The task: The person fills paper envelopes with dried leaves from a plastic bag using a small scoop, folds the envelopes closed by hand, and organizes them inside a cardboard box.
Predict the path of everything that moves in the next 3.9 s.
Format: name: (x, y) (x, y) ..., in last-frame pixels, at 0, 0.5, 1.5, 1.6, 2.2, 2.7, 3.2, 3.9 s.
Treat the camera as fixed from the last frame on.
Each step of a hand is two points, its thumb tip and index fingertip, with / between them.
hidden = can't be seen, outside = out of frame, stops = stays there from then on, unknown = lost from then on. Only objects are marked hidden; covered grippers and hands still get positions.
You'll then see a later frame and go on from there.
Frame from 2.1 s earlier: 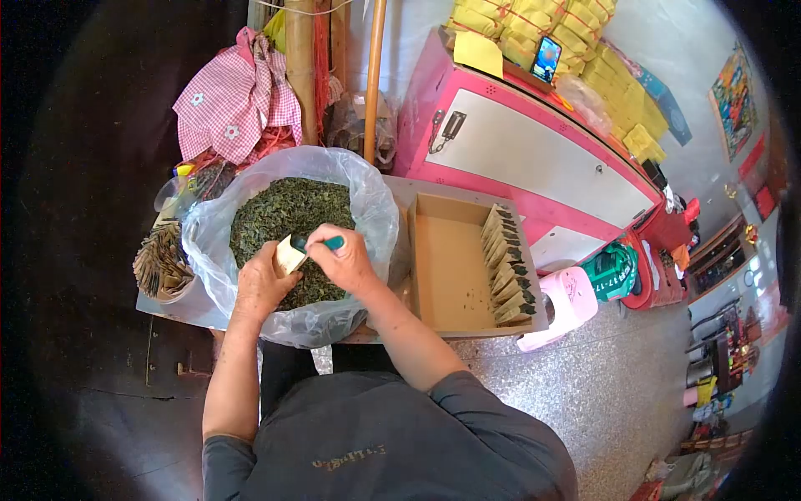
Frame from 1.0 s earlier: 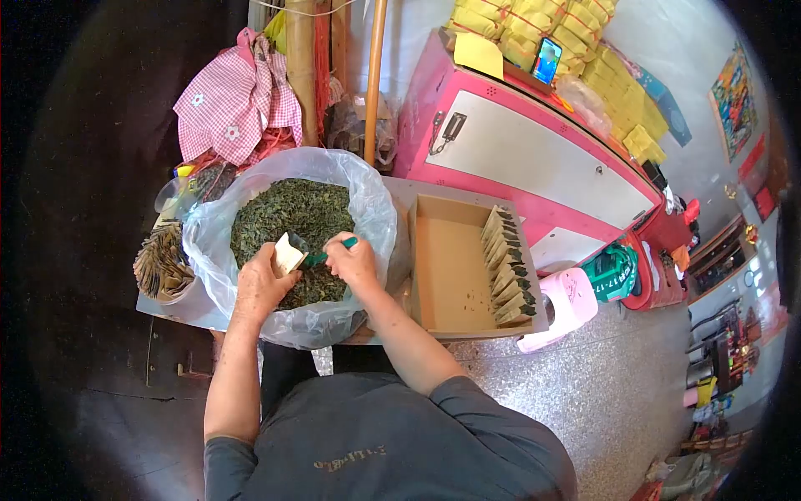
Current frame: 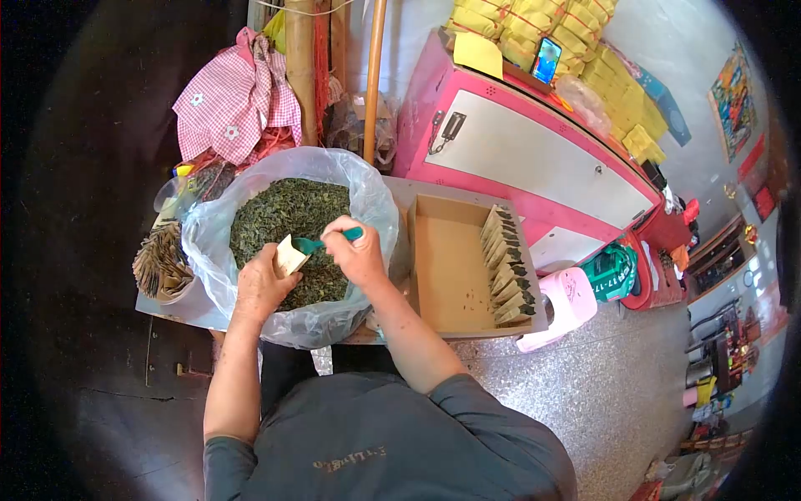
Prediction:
green plastic scoop: (324, 243) (315, 245) (348, 229) (340, 233) (336, 248) (322, 274) stops
tan paper envelope: (289, 257) (287, 257) (288, 257) (288, 257) (286, 252) (293, 245) (299, 254) (329, 236)
left hand: (297, 278)/(278, 256) (296, 276)/(276, 256) (297, 274)/(276, 259) (297, 274)/(276, 258) (300, 271)/(278, 255) (308, 260)/(288, 242) (316, 268)/(298, 234) (325, 278)/(306, 235)
right hand: (329, 235)/(327, 240) (319, 246)/(318, 244) (366, 219)/(358, 223) (359, 222)/(353, 226) (337, 257)/(335, 251) (332, 260)/(323, 237) (313, 256)/(309, 241) (361, 227)/(355, 221)

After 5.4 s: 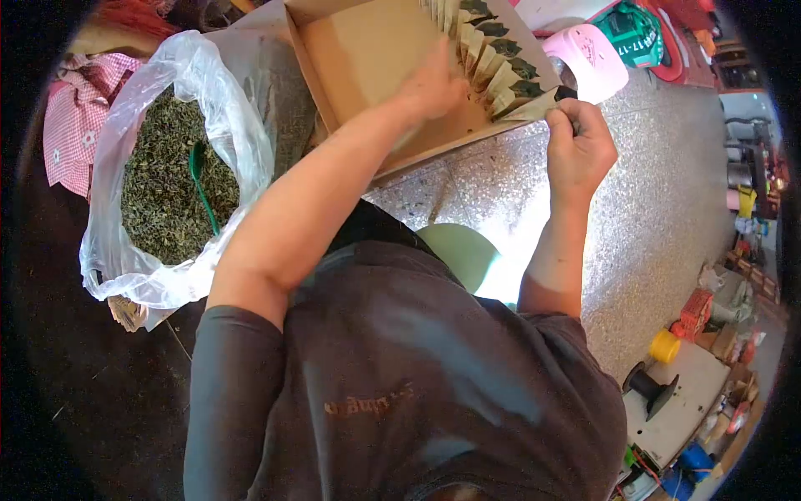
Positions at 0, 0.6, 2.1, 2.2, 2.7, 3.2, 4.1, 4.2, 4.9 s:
tan paper envelope: (536, 108) (514, 104) stops
left hand: (463, 79)/(443, 38) (475, 81)/(459, 32) (485, 93)/(476, 84) (487, 89)/(475, 79) (488, 89)/(476, 78) (486, 98)/(481, 96) (144, 329)/(141, 328) (142, 330)/(138, 328) (138, 316)/(134, 318)
right hand: (554, 109)/(558, 107) (530, 104)/(532, 103) (537, 65)/(528, 57) (536, 65)/(528, 57) (534, 66)/(527, 55) (556, 68)/(553, 61) (361, 74)/(353, 61) (356, 82)/(346, 69) (347, 107)/(338, 98)

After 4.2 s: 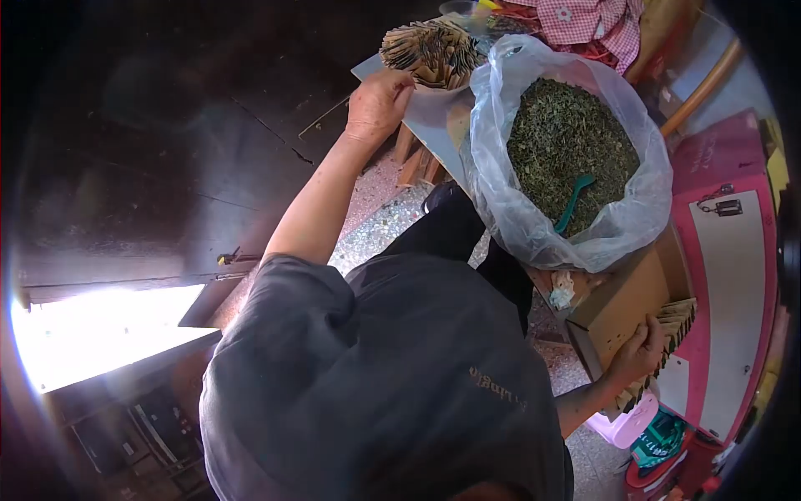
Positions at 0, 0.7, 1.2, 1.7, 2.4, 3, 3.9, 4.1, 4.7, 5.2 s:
tan paper envelope: hidden hidden (472, 22) (631, 216) (632, 239) (632, 236) (619, 242) (627, 228) (610, 225) (580, 173)
left hand: (406, 91)/(407, 83) (423, 86)/(423, 82) (415, 11)/(418, 2) (625, 205)/(634, 208) (620, 239)/(628, 228) (613, 246)/(614, 252) (595, 238)/(636, 213) (589, 226)/(627, 178) (579, 229)/(617, 200) (556, 181)/(578, 151)
right hand: (648, 326)/(653, 317) (640, 330)/(644, 323) (638, 327)/(643, 321) (623, 283)/(632, 272) (646, 263)/(649, 260) (652, 259)/(669, 249) (598, 263)/(603, 242) (621, 259)/(621, 241) (597, 247)/(603, 224) (582, 193)/(583, 181)

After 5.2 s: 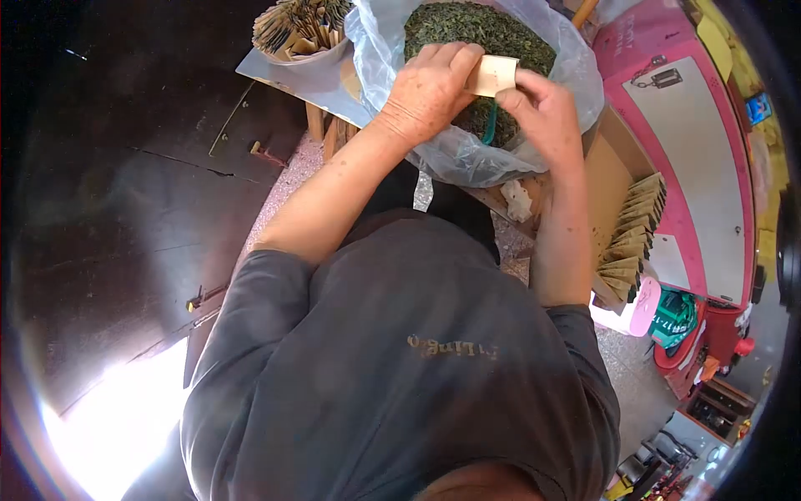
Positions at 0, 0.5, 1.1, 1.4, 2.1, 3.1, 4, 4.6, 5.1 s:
green plastic scoop: (492, 115) (492, 115) (492, 115) (492, 115) (492, 112) (518, 67) (560, 84) (550, 73) (520, 70)
tan paper envelope: (491, 75) (492, 90) (481, 99) (479, 92) (467, 73) (464, 64) (482, 75) (477, 71) (476, 70)
left hand: (468, 92)/(480, 54) (483, 127)/(493, 83) (464, 134)/(485, 94) (468, 130)/(487, 89) (459, 110)/(467, 75) (465, 102)/(466, 62) (474, 104)/(461, 66) (474, 102)/(457, 62) (473, 99)/(455, 60)
right hand: (499, 92)/(497, 82) (507, 100)/(493, 86) (507, 116)/(495, 110) (502, 122)/(490, 104) (501, 123)/(486, 104) (523, 57)/(514, 61) (572, 78)/(561, 76) (554, 63)/(542, 62) (518, 61)/(509, 65)

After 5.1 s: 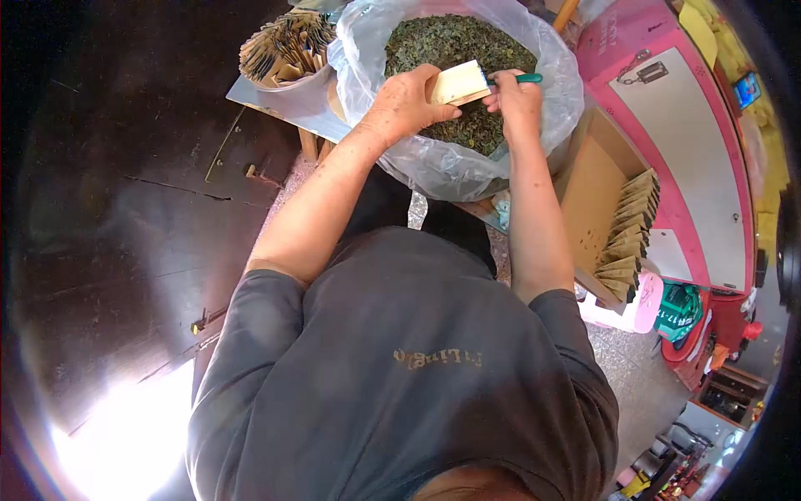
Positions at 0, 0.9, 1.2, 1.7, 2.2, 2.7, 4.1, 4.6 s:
green plastic scoop: (503, 80) (521, 83) (498, 77) (501, 93) (548, 88) (515, 84) (551, 94) (517, 79)
right hand: (500, 72)/(491, 77) (519, 71)/(507, 77) (493, 73)/(491, 80) (502, 85)/(499, 90) (554, 84)/(544, 85) (512, 77)/(500, 81) (560, 91)/(548, 91) (509, 76)/(505, 79)

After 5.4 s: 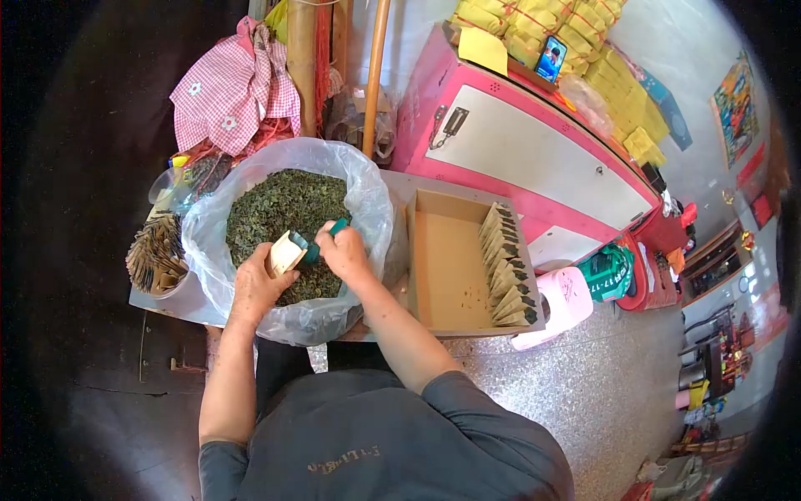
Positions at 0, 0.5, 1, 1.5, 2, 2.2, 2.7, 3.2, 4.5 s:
green plastic scoop: (324, 240) (345, 223) (309, 237) (324, 259) (310, 274) stops
tan paper envelope: (287, 253) (286, 253) (285, 255) (283, 240) (296, 242) (293, 241) (304, 239) (321, 237) (546, 326)
left hand: (295, 276)/(276, 251) (295, 275)/(277, 252) (295, 276)/(276, 252) (301, 261)/(278, 233) (311, 262)/(293, 226) (309, 260)/(292, 223) (316, 266)/(300, 229) (325, 276)/(308, 234) (482, 290)/(485, 268)
right hand: (322, 233)/(321, 237) (354, 211)/(346, 217) (307, 233)/(309, 239) (325, 254)/(323, 247) (322, 241)/(316, 218) (313, 246)/(309, 225) (323, 244)/(320, 237) (348, 230)/(345, 224) (554, 332)/(556, 331)

